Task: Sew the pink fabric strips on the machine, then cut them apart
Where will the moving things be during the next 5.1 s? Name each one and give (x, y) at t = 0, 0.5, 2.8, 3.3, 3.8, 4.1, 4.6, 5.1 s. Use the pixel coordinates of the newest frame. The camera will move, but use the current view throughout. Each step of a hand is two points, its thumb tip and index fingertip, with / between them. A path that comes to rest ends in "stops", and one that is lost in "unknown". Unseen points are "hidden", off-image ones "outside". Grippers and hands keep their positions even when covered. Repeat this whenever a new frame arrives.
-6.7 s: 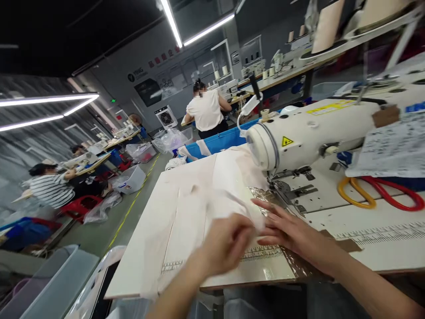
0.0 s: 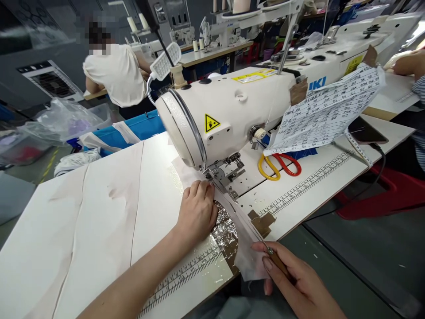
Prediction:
pale pink fabric strip: (240, 227) (240, 229) (238, 228) (229, 212) (225, 217) (235, 213) (232, 221) (225, 216)
wooden-handled awl: (272, 254) (283, 263) (257, 220) (225, 273) (242, 271) (240, 195) (229, 193) (228, 192)
left hand: (211, 200)/(213, 186) (215, 202)/(214, 186) (208, 200)/(212, 194) (203, 194)/(212, 186) (210, 184)/(209, 187) (209, 186)/(209, 188) stops
right hand: (265, 255)/(250, 246) (275, 264)/(258, 262) (263, 236)/(243, 225) (243, 281)/(217, 270) (256, 260)/(233, 267) (247, 206)/(237, 201) (235, 201)/(226, 196) (230, 204)/(225, 201)

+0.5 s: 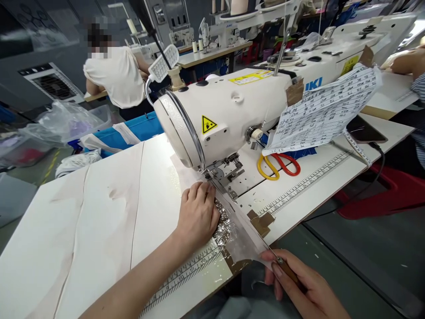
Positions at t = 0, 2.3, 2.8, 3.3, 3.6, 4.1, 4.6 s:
pale pink fabric strip: (239, 229) (237, 228) (228, 212) (224, 216) (234, 213) (231, 221) (224, 216)
wooden-handled awl: (282, 262) (256, 219) (223, 271) (240, 270) (239, 194) (228, 193) (227, 192)
left hand: (214, 202)/(214, 186) (208, 200)/(212, 194) (202, 194)/(212, 186) (209, 184)/(208, 187) (208, 186)/(209, 188) (207, 186)/(208, 188) (205, 186)/(205, 184)
right hand: (273, 263)/(257, 261) (262, 236)/(242, 225) (241, 280)/(215, 268) (255, 259)/(232, 266) (246, 206)/(236, 201) (234, 201)/(226, 196) (229, 204)/(224, 200)

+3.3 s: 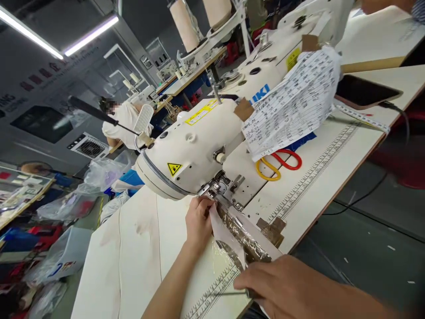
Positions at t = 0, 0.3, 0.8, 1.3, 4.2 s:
pale pink fabric strip: (229, 235) (240, 228) (240, 237) (234, 232) (256, 240)
wooden-handled awl: (244, 292) (238, 209) (230, 208) (230, 207) hidden
left hand: (213, 203)/(214, 206) (212, 205)/(214, 206) (211, 205)/(214, 206) (209, 206)/(211, 203) (213, 222)/(223, 207)
right hand: (257, 279)/(237, 289) (246, 220)/(238, 216) (237, 216)/(229, 212) (234, 220)/(229, 216) unknown

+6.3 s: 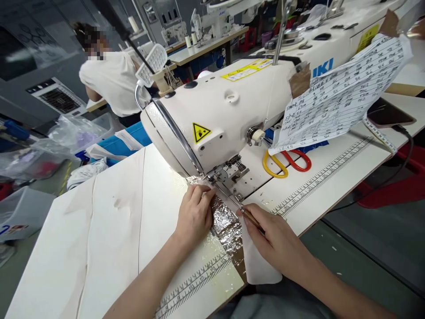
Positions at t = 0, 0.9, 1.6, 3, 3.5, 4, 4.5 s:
pale pink fabric strip: (247, 234) (236, 235) (236, 247) (228, 227) (226, 224) stops
wooden-handled awl: (246, 212) (241, 211) (249, 241) (228, 195) hidden hidden hidden
left hand: (206, 198)/(220, 192) (209, 200)/(215, 189) (208, 187)/(210, 190) stops
right hand: (246, 217)/(244, 226) (243, 217)/(235, 214) (249, 245)/(235, 239) (235, 204)/(228, 198) (238, 204)/(230, 200) stops

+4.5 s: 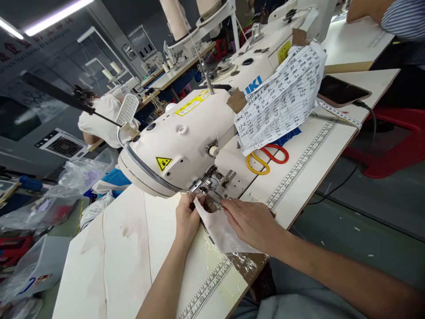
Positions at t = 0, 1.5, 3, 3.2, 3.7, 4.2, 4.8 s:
pale pink fabric strip: (222, 230) (245, 242) (237, 236) (236, 237) (225, 229) (227, 222) (226, 218)
wooden-handled awl: hidden (273, 242) (243, 230) (240, 229) (231, 224) (238, 231) (256, 212)
left hand: (203, 198)/(204, 199) (207, 220)/(217, 202) (218, 223)/(218, 202) (219, 224)/(219, 203) (211, 216)/(211, 201) (220, 221)/(218, 205) (222, 225)/(218, 206)
right hand: (229, 211)/(223, 209) (282, 247)/(274, 249) (257, 232)/(244, 232) (253, 232)/(241, 232) (244, 228)/(232, 228) (249, 233)/(239, 236) (255, 216)/(250, 214)

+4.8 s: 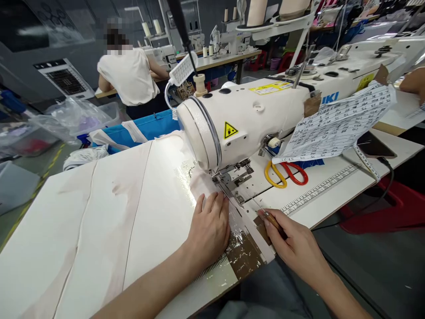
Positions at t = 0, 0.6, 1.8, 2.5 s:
pale pink fabric strip: (232, 213) (213, 191) (195, 175) (193, 169)
wooden-handled awl: (268, 216) (268, 218) (233, 218) (225, 202)
left hand: (227, 218)/(227, 198) (230, 219)/(228, 199) (219, 206)/(220, 191) (216, 205)/(220, 192)
right hand: (268, 220)/(260, 217) (267, 221)/(258, 217) (235, 221)/(226, 210) (230, 217)/(224, 206)

